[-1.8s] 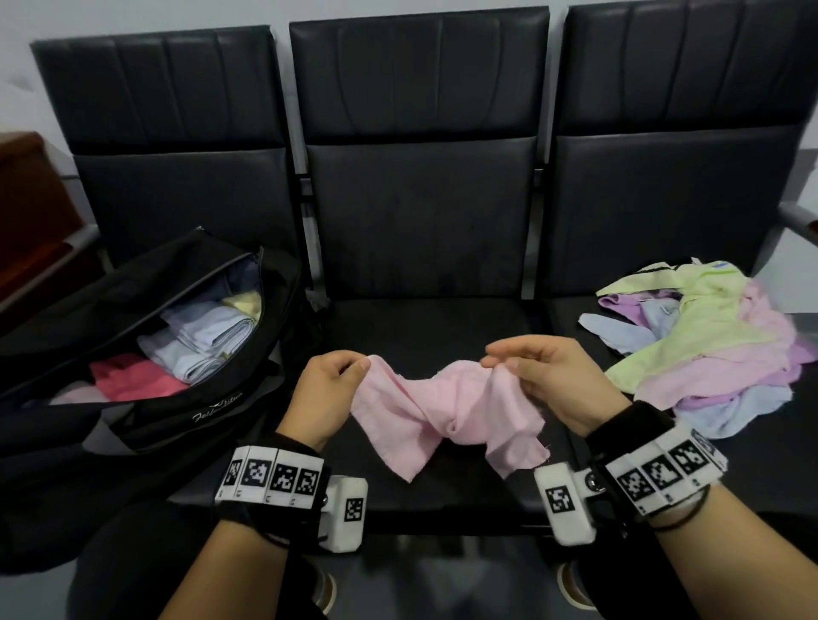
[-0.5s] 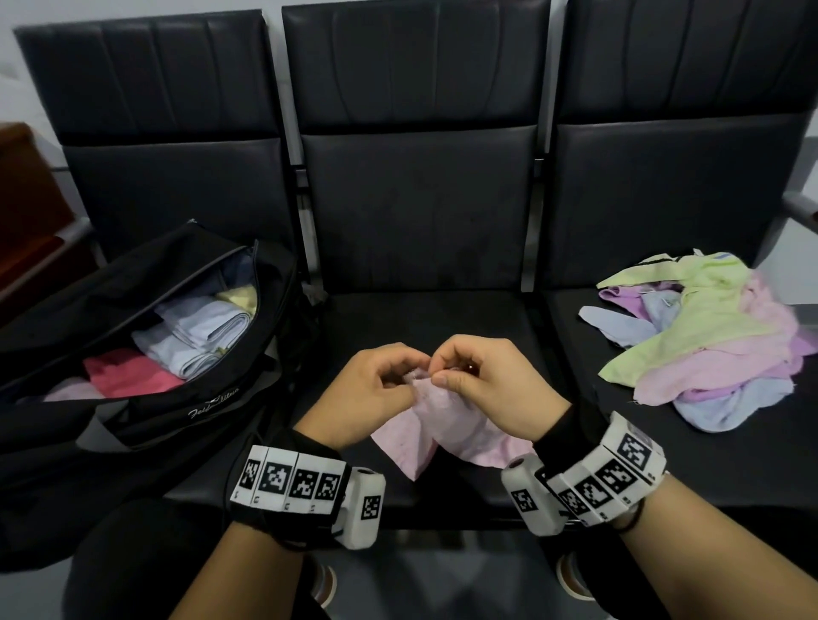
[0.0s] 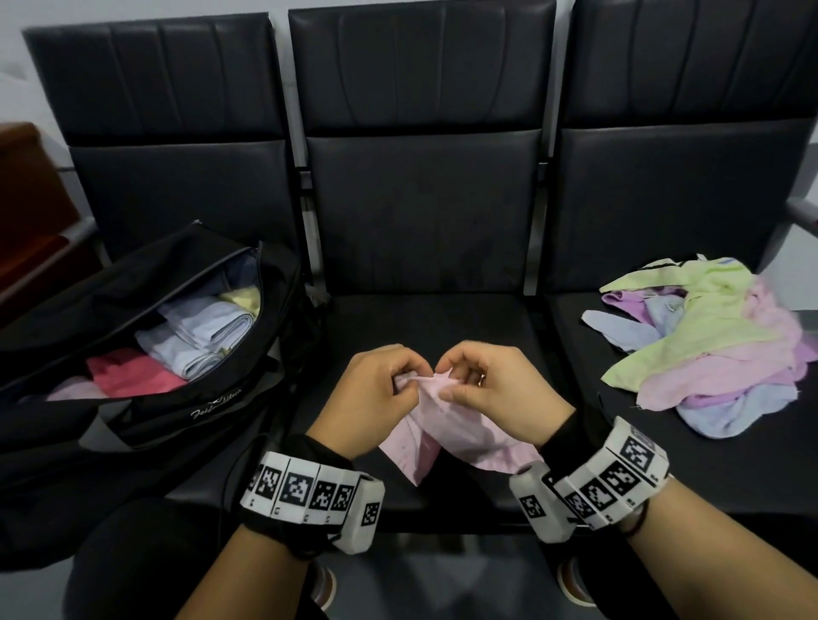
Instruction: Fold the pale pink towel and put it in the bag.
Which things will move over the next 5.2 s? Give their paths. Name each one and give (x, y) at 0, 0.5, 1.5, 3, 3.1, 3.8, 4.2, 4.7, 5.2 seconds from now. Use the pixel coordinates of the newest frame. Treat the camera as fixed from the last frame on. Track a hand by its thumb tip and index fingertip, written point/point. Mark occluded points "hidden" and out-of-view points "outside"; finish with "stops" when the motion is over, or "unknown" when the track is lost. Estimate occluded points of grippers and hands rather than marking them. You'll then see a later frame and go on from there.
pale pink towel: (447, 424) (413, 416) (425, 358) (422, 283) (422, 332) (440, 438) (433, 426) (436, 434) (457, 444)
left hand: (414, 388)/(432, 384) (313, 331)/(335, 321) (264, 301)/(276, 299) (258, 274)/(278, 263) (275, 325)/(293, 319) (321, 403)/(335, 397) (331, 383)/(340, 378) (336, 418)/(344, 406) (361, 443)/(369, 436)
right hand: (438, 393)/(438, 379) (498, 436)/(508, 423) (554, 266)/(556, 266) (569, 254)/(570, 259) (550, 315)/(555, 322) (546, 385)/(545, 390) (526, 365)/(523, 367) (521, 409)/(525, 406) (543, 419)/(549, 424)

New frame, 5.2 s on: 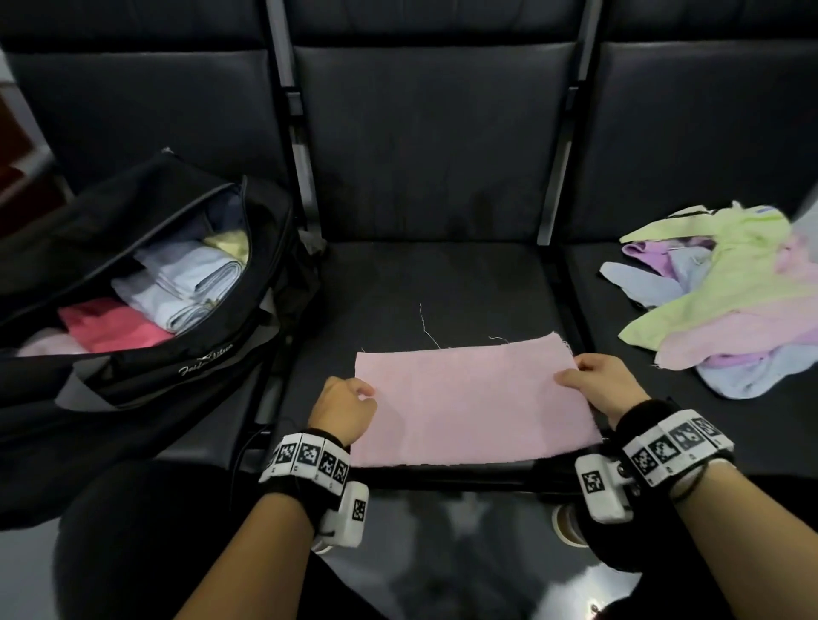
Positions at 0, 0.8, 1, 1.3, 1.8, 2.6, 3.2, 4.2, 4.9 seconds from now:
pale pink towel: (467, 403) (409, 416) (417, 412) (411, 402) (410, 396) (419, 385) (436, 410) (425, 372) (263, 278)
left hand: (364, 401)/(372, 394) (376, 395)/(389, 386) (377, 403)/(390, 371) (366, 403)/(373, 361) (390, 411)/(405, 405) (381, 418)/(390, 420) (387, 394)/(383, 394) (425, 378)/(426, 340) (202, 253)/(211, 251)
right hand: (558, 379)/(566, 384) (406, 384)/(398, 368) (433, 401)/(418, 388) (437, 427)/(421, 414) (448, 472)/(424, 450) (466, 416)/(459, 413) (476, 400)/(482, 379) (414, 340)/(396, 320) (236, 275)/(243, 264)

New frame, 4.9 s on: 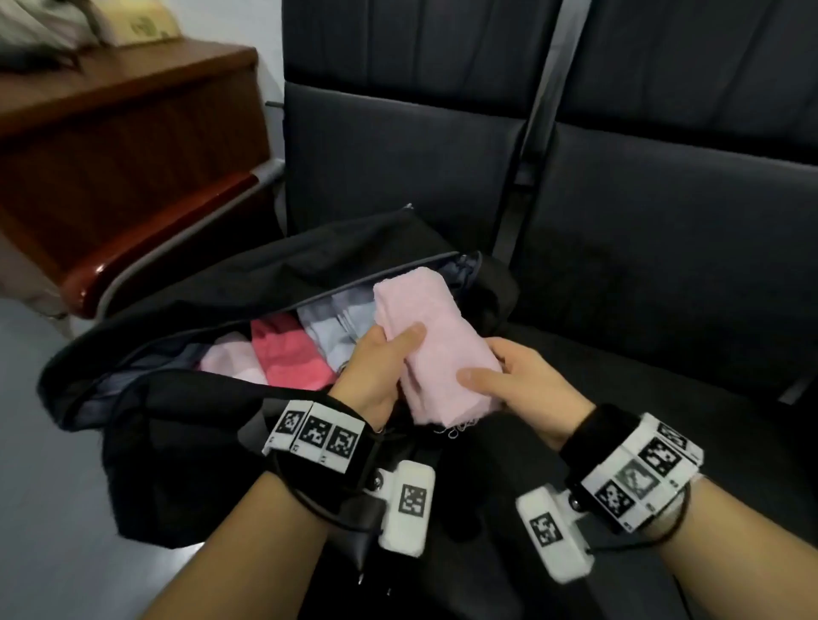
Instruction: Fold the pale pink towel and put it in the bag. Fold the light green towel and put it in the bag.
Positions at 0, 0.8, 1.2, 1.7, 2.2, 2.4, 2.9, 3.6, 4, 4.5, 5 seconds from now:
pale pink towel: (435, 345) (319, 349) (328, 347) (339, 345) (313, 332) stops
light green striped towel: outside outside outside outside outside outside outside outside outside outside (800, 545)
left hand: (419, 330)/(422, 325) (297, 338)/(304, 339) (307, 342)/(303, 334) (327, 332)/(307, 323) (675, 437)/(680, 415) outside outside outside outside outside outside
right hand: (457, 375)/(459, 358) (338, 344)/(337, 325) (349, 347)/(344, 331) (363, 368)/(361, 337) (775, 492)/(734, 449) outside outside outside outside outside outside

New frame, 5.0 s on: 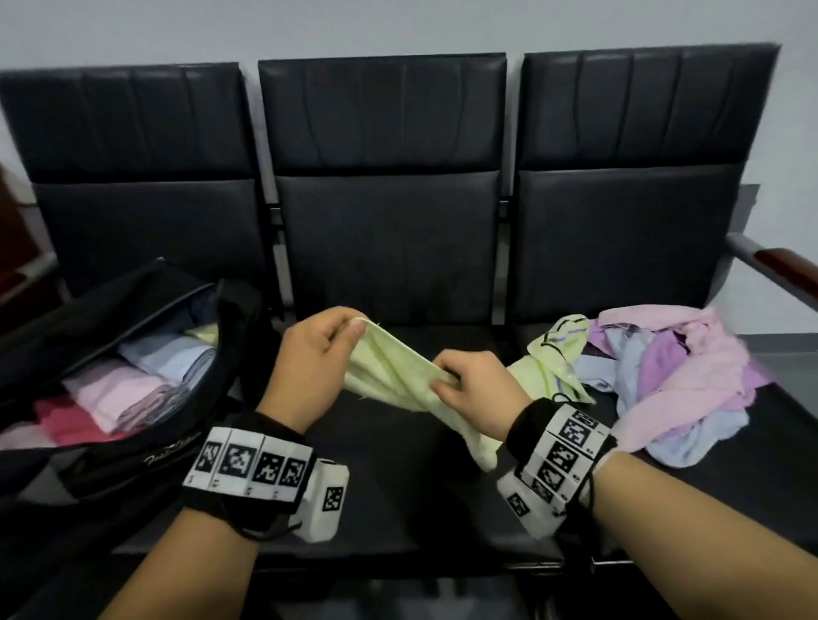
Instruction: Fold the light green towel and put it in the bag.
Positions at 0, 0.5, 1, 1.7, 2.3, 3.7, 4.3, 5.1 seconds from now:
light green striped towel: (428, 384) (388, 412) (404, 457) (382, 418) (417, 451) (402, 428) (412, 455) (397, 446)
left hand: (358, 323)/(373, 329) (270, 384)/(279, 390) (398, 417)/(396, 412) (239, 372)/(247, 368) (412, 413)/(410, 414) (366, 360)/(391, 353) (405, 391)/(413, 378) (377, 372)/(388, 356)
right hand: (432, 383)/(433, 384) (479, 381)/(466, 382) (390, 408)/(390, 422) (474, 372)/(475, 382) (408, 402)/(398, 404) (468, 395)/(428, 376) (395, 403)/(404, 402) (409, 435)/(429, 433)

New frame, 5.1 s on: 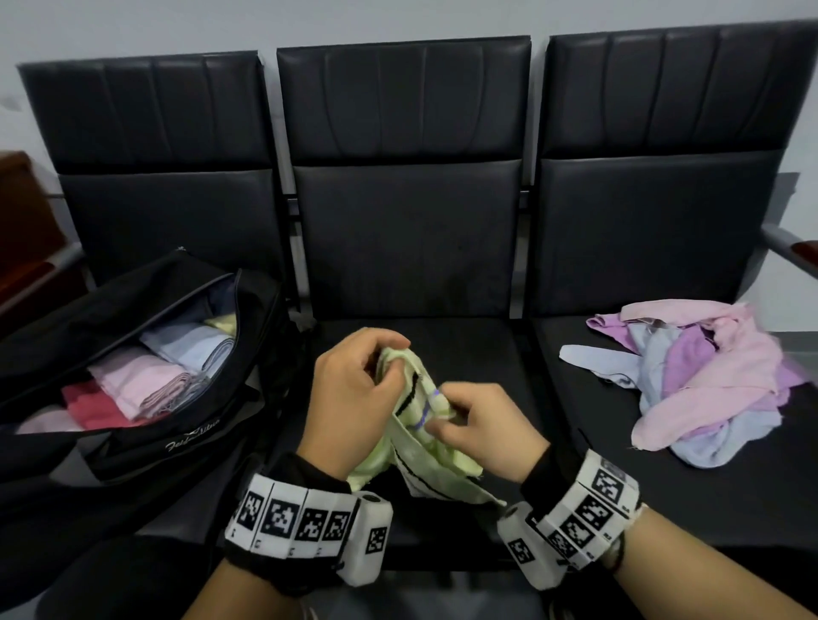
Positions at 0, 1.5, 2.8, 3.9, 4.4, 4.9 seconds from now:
light green striped towel: (415, 437) (397, 385) (418, 475) (418, 475) (452, 467) (403, 476)
left hand: (398, 361)/(410, 345) (202, 298)/(213, 281) (294, 444)/(306, 446) (320, 465)/(328, 471) (356, 454)/(370, 440) (369, 465)/(363, 441)
right hand: (428, 426)/(449, 425) (546, 294)/(551, 285) (533, 414)/(540, 425) (501, 454)/(509, 458) (530, 437)/(522, 426) (412, 457)/(404, 437)

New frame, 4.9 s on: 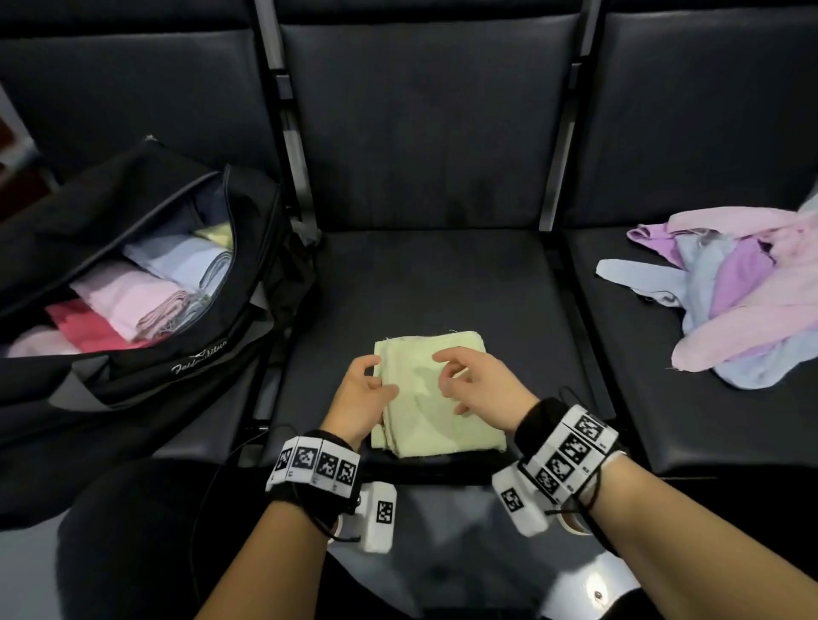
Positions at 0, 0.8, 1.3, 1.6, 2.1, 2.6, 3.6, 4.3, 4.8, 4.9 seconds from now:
light green striped towel: (431, 399) (432, 387) (434, 377) (437, 380) (450, 387) (455, 405) (260, 335) (58, 312) (45, 327) (43, 328)
left hand: (393, 388)/(385, 364) (369, 402)/(381, 363) (439, 439)/(432, 403) (396, 410)/(415, 405) (410, 395)/(403, 389) (416, 389)/(405, 393) (325, 341)/(315, 285) (74, 311)/(115, 313) (57, 354)/(44, 330) (60, 356)/(39, 330)
right hand: (442, 381)/(432, 360) (454, 436)/(440, 416) (480, 410)/(461, 398) (479, 425)/(460, 402) (488, 385)/(491, 389) (490, 390)/(507, 388) (295, 301)/(279, 265) (98, 299)/(105, 285) (111, 355)/(101, 333) (113, 361)/(99, 336)

